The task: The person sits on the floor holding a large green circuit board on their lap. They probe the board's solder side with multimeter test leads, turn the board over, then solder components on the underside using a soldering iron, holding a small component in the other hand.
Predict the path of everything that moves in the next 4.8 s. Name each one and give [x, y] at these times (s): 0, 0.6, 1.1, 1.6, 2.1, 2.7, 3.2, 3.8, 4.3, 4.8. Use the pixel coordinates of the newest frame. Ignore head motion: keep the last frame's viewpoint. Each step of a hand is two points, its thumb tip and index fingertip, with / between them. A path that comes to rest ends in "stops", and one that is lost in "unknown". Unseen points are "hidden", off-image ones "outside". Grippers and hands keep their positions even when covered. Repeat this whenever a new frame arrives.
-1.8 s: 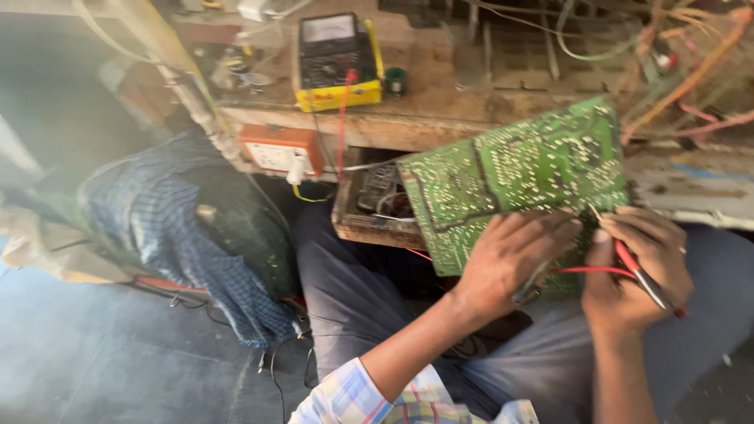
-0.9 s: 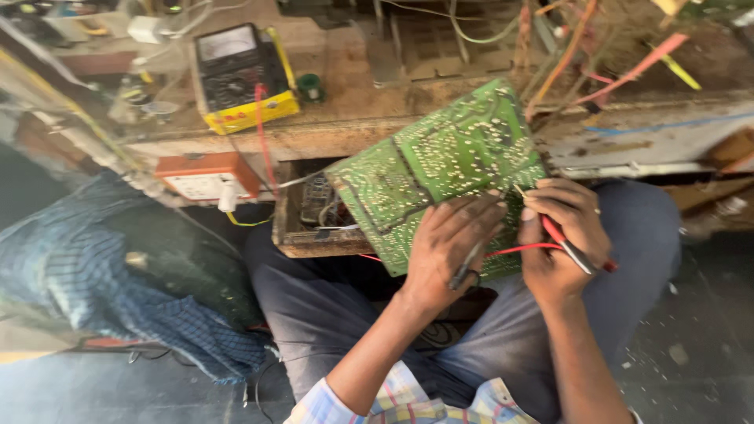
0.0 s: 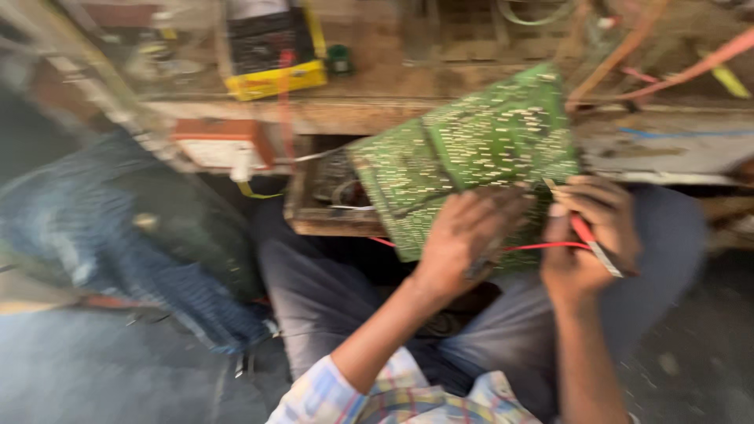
large green circuit board: [474, 171] [466, 176] [463, 177] [461, 178] [463, 176] [464, 177] [464, 184] [457, 191] stops
red multimeter probe: [584, 231] [589, 232] [591, 232] [586, 233] [592, 235] [596, 243] [593, 260] [555, 260] [540, 264] [537, 262]
black multimeter probe: [485, 253] [344, 211] [342, 205] [340, 205] [344, 200] [350, 200] [358, 205] [353, 211] stops
left hand: [504, 240]/[526, 197] [357, 176]/[347, 160] [354, 175]/[343, 160] [352, 175]/[342, 158] [355, 172]/[346, 156] [359, 177]/[351, 156] [363, 181]/[357, 160] [358, 187]/[351, 165] stops
right hand: [563, 197]/[567, 196] [562, 201]/[571, 192] [563, 200]/[570, 192] [558, 200]/[565, 193] [566, 200]/[574, 191] [567, 208]/[575, 199] [564, 226]/[568, 219] [522, 231]/[525, 224] [506, 237]/[508, 233] [504, 238]/[504, 233]

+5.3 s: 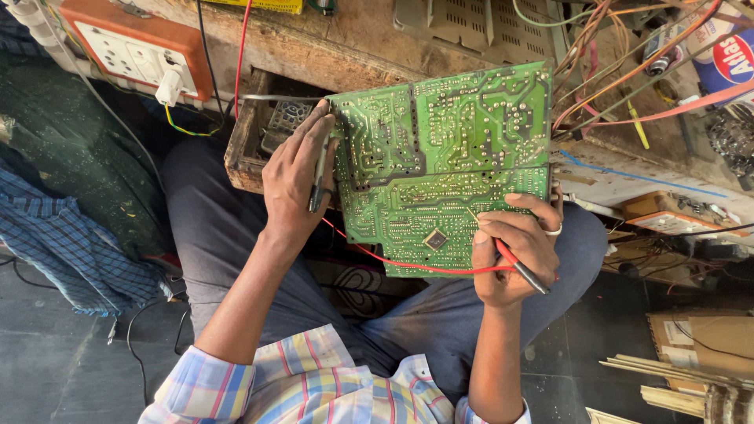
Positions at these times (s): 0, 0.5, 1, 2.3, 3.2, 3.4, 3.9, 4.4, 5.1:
red multimeter probe: [510, 254] [505, 251] [502, 251] [496, 247] stops
right hand: [481, 228]/[482, 221] [478, 224]/[477, 221] [475, 223]/[475, 220] [467, 220]/[466, 216] [465, 216]/[469, 211] [463, 216]/[469, 211] [463, 214]/[468, 211] [461, 214]/[467, 210] [465, 218]/[471, 214]

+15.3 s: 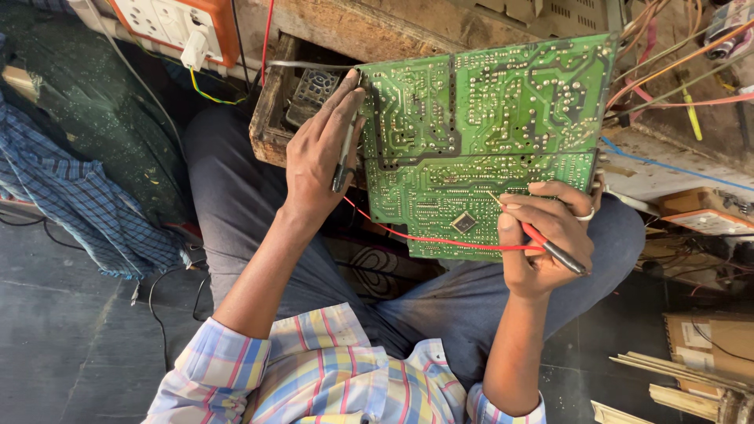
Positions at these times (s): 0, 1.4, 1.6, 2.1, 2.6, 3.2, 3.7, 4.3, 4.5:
large green circuit board: [481, 148] [480, 146] [483, 144] [483, 145] [481, 143] [466, 108] [482, 121] stops
red multimeter probe: [538, 237] [546, 230] [593, 251] [538, 273] [526, 269] [463, 249] [420, 279] [386, 288] [386, 288]
black multimeter probe: [345, 148] [345, 147] [348, 146] [348, 145] [347, 146] [317, 95] [339, 142] [316, 176] [324, 178]
left hand: [355, 122]/[358, 88] [356, 119]/[358, 85] [356, 119]/[363, 86] [358, 117]/[365, 86] [360, 115]/[364, 86] [342, 67]/[339, 42] [364, 116]/[353, 92] [342, 156]/[322, 132] [350, 158]/[329, 131]
right hand: [503, 209]/[509, 206] [526, 205]/[537, 195] [601, 223]/[631, 202] [552, 248]/[564, 232] [529, 240]/[552, 230] [503, 214]/[526, 208] [487, 264]/[514, 242] [609, 194]/[610, 186] [569, 180]/[570, 177]

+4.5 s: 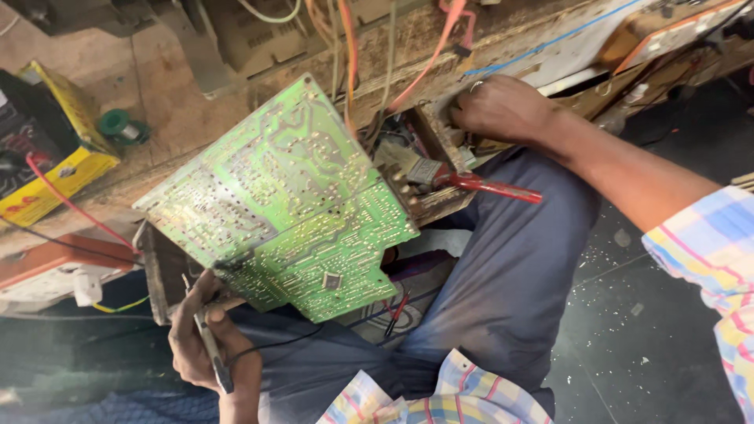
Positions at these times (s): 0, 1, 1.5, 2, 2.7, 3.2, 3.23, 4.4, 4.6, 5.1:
large green circuit board: [285, 206] [285, 206] [285, 206] [278, 213] [236, 241] [153, 254] [148, 255] [157, 316] [183, 303] [222, 291]
black multimeter probe: [209, 339] [300, 382] [292, 391] [296, 364] outside outside outside outside outside hidden
wooden drawer with metal handle: [418, 177] [418, 177] [418, 177] [418, 177] [418, 177] [350, 218] [347, 219] [359, 345] [374, 341] hidden
left hand: [216, 308]/[193, 292] [311, 341]/[313, 325] [299, 346]/[303, 335] [323, 321]/[305, 306] [222, 388]/[221, 368] [111, 385]/[145, 332] [106, 385]/[139, 336] outside/[121, 409] outside/[117, 415] outside/[154, 394]
right hand: [474, 118]/[475, 114] [463, 128]/[458, 116] [489, 108]/[490, 100] [494, 106]/[508, 108] [465, 169]/[465, 161] [379, 246]/[369, 217] [381, 247]/[371, 218] [350, 226]/[331, 224] [366, 238]/[351, 223] [413, 283]/[369, 259]

